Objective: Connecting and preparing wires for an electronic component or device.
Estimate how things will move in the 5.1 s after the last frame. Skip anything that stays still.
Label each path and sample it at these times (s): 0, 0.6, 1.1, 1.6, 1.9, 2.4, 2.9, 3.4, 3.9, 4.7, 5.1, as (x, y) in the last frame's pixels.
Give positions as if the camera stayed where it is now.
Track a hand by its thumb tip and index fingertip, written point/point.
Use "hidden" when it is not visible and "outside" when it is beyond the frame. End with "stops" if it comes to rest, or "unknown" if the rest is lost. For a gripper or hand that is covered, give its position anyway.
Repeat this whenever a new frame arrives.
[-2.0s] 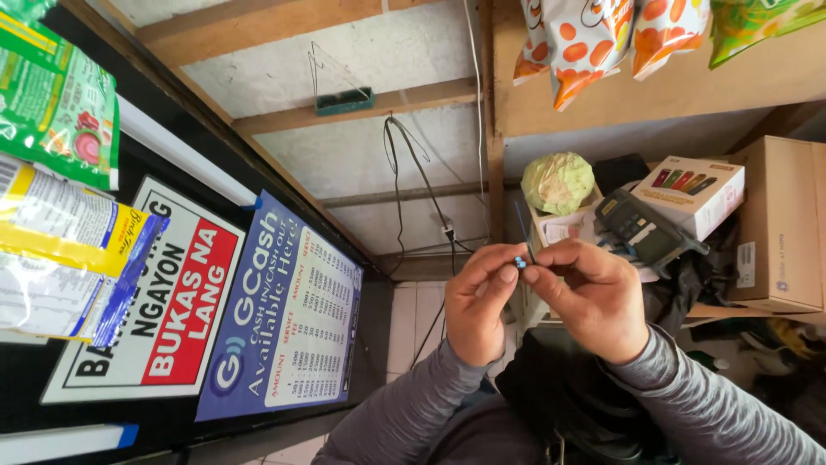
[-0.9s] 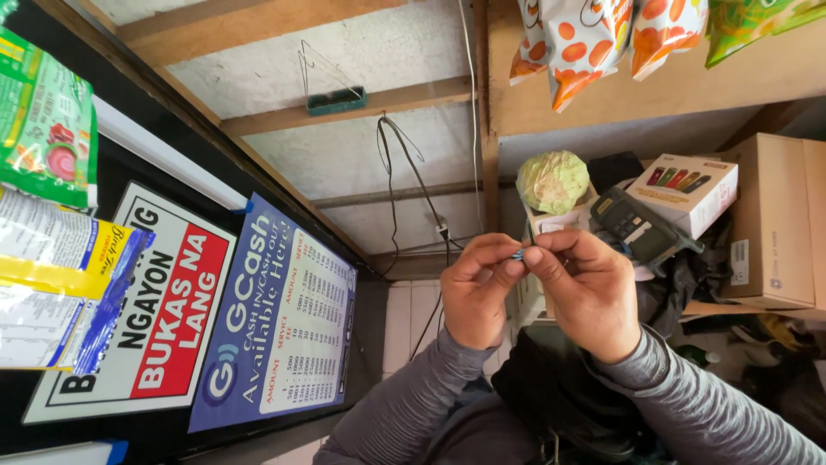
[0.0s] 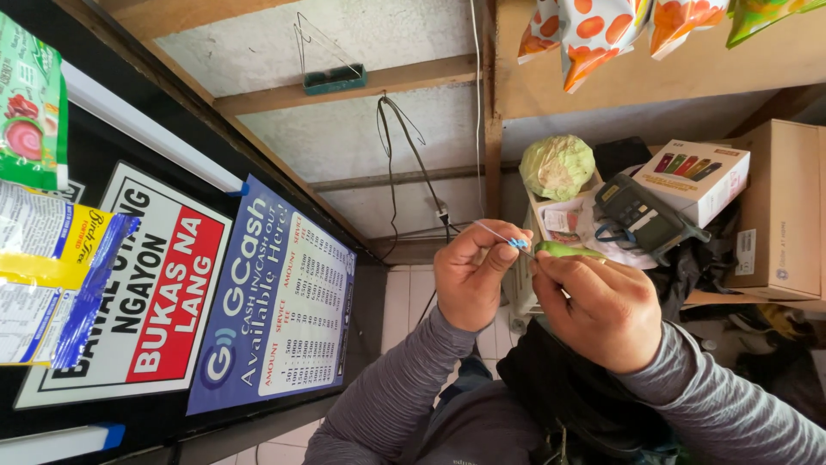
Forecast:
small blue cable connector: (518, 243) (521, 237) (519, 231) (521, 216) (518, 213) (517, 218) (521, 217) (523, 222) (516, 229) (528, 238) (529, 239)
thin black fiber cable: (527, 253) (532, 249) (502, 217) (527, 231) (527, 229) (506, 199) (616, 166) (533, 228) (552, 202) (527, 221) (518, 179)
left hand: (516, 247)/(517, 243) (523, 245)/(521, 239) (520, 239)/(520, 231) (518, 220)/(517, 219) (517, 218)/(515, 218) (514, 223)/(516, 223) (518, 224)/(521, 223) (525, 228)/(516, 223) (519, 233)/(511, 232) (531, 244)/(521, 239) (531, 242)/(524, 243)
right hand: (536, 270)/(545, 264) (540, 263)/(546, 258) (536, 259)/(538, 251) (527, 250)/(532, 253) (524, 249)/(529, 251) (524, 242)/(518, 248) (530, 240)/(524, 249) (533, 246)/(520, 248) (528, 255)/(518, 253) (546, 258)/(531, 263) (543, 261)/(531, 241)

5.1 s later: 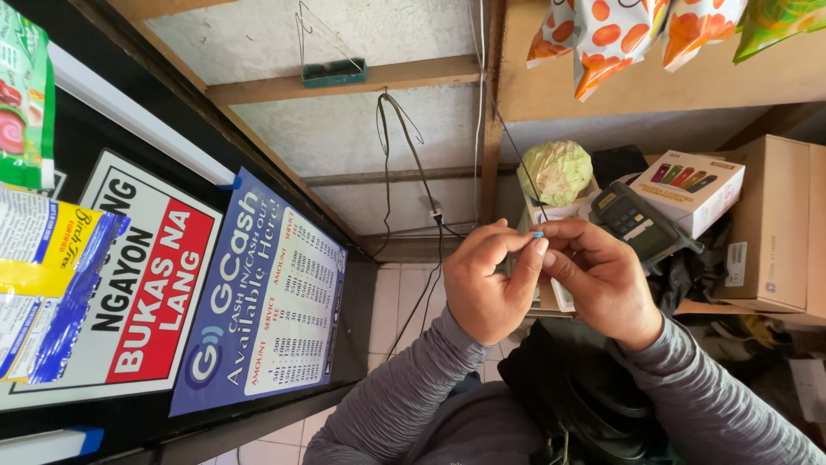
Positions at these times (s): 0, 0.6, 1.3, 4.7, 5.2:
small blue cable connector: (537, 235) (537, 236) (539, 260) hidden hidden
thin black fiber cable: (527, 174) (452, 163) (548, 264) hidden hidden
left hand: (540, 238)/(532, 238) (539, 239)/(529, 246) (541, 270)/(534, 257) unknown
right hand: (547, 257)/(535, 237) (546, 257)/(541, 235) (564, 269)/(547, 266) unknown

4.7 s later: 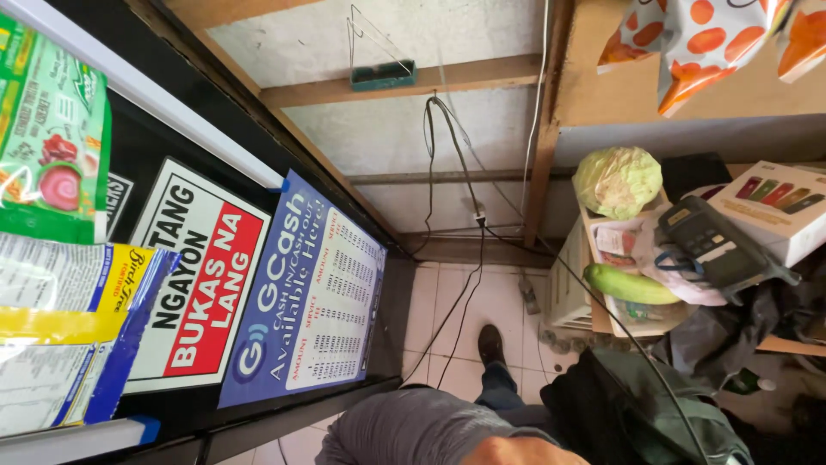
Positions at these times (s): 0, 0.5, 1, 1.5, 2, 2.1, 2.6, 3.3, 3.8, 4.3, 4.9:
small blue cable connector: hidden hidden (628, 447) (579, 268) (691, 305) (724, 324) (727, 355) (704, 321) (696, 324) (691, 321) (665, 313)
thin black fiber cable: hidden hidden (629, 308) (554, 247) hidden hidden hidden hidden (612, 209) (631, 215) (599, 207)

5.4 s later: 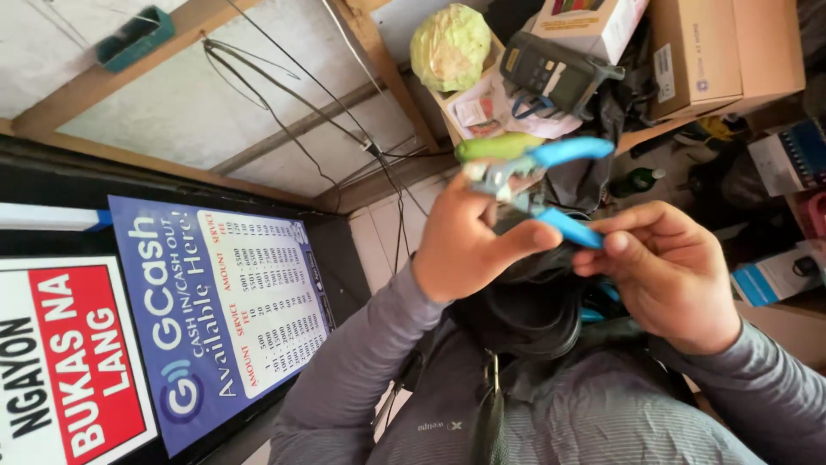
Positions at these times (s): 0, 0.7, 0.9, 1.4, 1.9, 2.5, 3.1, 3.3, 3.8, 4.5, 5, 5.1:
small blue cable connector: (475, 179) (491, 183) (495, 185) (461, 187) (440, 189) (414, 191) (393, 200) (394, 204) (418, 196) (406, 191) (385, 179) (367, 176)
thin black fiber cable: (338, 99) (335, 101) (312, 96) (296, 93) (259, 102) (274, 80) (256, 99) (260, 108) (276, 94) (255, 73) (243, 56) (231, 56)
blue-handled wire stripper: (536, 187) (545, 234) (522, 216) (480, 211) (446, 210) (441, 209) (422, 214) (424, 216) (447, 212) (459, 218) (447, 229) (450, 226)
light blue plastic stripping guide: hidden hidden hidden hidden hidden hidden hidden (544, 310) (488, 159) (473, 151) (433, 152) (414, 147)
left hand: (553, 241)/(538, 158) (564, 305)/(510, 253) (520, 247)/(489, 230) (487, 241)/(461, 231) (462, 214)/(454, 235) (459, 221)/(449, 232) (439, 224)/(433, 240) (439, 227)/(433, 243) (461, 221)/(462, 235) (457, 214)/(454, 202) (438, 174)/(435, 182) (422, 166)/(421, 175)
right hand: (619, 236)/(609, 228) (583, 307)/(557, 286) (544, 286)/(535, 278) (492, 270)/(494, 268) (517, 288)/(521, 279) (518, 283)/(492, 261) (548, 303)/(514, 282) (576, 323)/(538, 307) (505, 151)/(496, 140) (481, 133)/(470, 134) (476, 161)/(477, 122) (482, 172)/(474, 146)

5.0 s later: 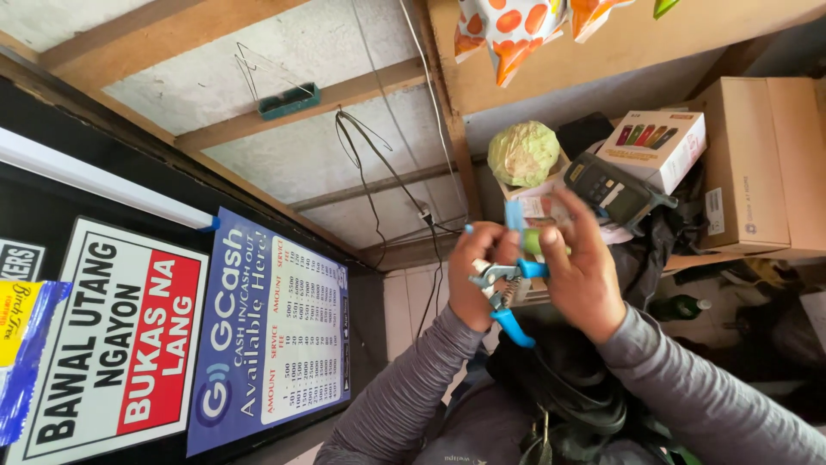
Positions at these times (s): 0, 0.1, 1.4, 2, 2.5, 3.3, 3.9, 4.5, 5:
small blue cable connector: (469, 229) (454, 223) (485, 173) (485, 182) (466, 159) hidden hidden hidden hidden
thin black fiber cable: (391, 116) (383, 115) (500, 204) (500, 210) (485, 191) (485, 237) (478, 243) (481, 243) (431, 184)
blue-handled wire stripper: (503, 284) (507, 282) (518, 217) (519, 221) (506, 202) (503, 236) (497, 240) stops
light blue plastic stripping guide: (514, 217) (500, 210) (437, 198) (452, 202) (471, 231) (457, 207) stops
left hand: (515, 235)/(508, 241) (503, 225)/(498, 233) (436, 213)/(448, 214) (443, 217)/(436, 201) (461, 225)/(462, 207) (448, 206)/(448, 175) (448, 216)/(443, 179) (446, 218)/(442, 180) (452, 220)/(441, 185)
right hand: (548, 232)/(553, 202) (550, 242)/(544, 220) (512, 242)/(506, 240) (513, 246)/(509, 238) (500, 230)/(495, 232) (496, 261)/(503, 252) (490, 265)/(501, 263) (492, 267)/(501, 263) (493, 258)/(513, 259)

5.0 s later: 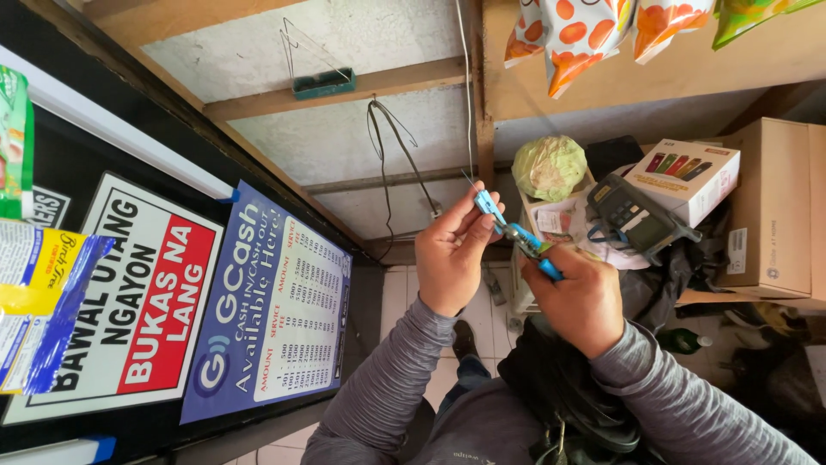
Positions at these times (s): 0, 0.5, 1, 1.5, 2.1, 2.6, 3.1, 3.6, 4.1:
thin black fiber cable: (470, 181) (471, 184) (491, 262) (503, 307) (508, 253) (477, 306) (490, 302) (448, 156) (489, 303)
blue-handled wire stripper: (530, 248) (523, 253) (535, 269) (553, 240) (554, 250) (538, 258) stops
light blue plastic stripping guide: (490, 209) (488, 213) (479, 221) (497, 235) (476, 237) (484, 248) (490, 261) stops
left hand: (488, 220)/(480, 183) (488, 221)/(486, 192) (479, 220)/(482, 204) (498, 241)/(508, 227) (471, 246)/(484, 229) (483, 257)/(493, 234) (489, 269)/(497, 250) stops
right hand: (523, 263)/(544, 266) (519, 272)/(545, 280) (518, 287)/(534, 259) (574, 256)/(543, 224) (552, 286)/(550, 224) (561, 290)/(538, 217) stops

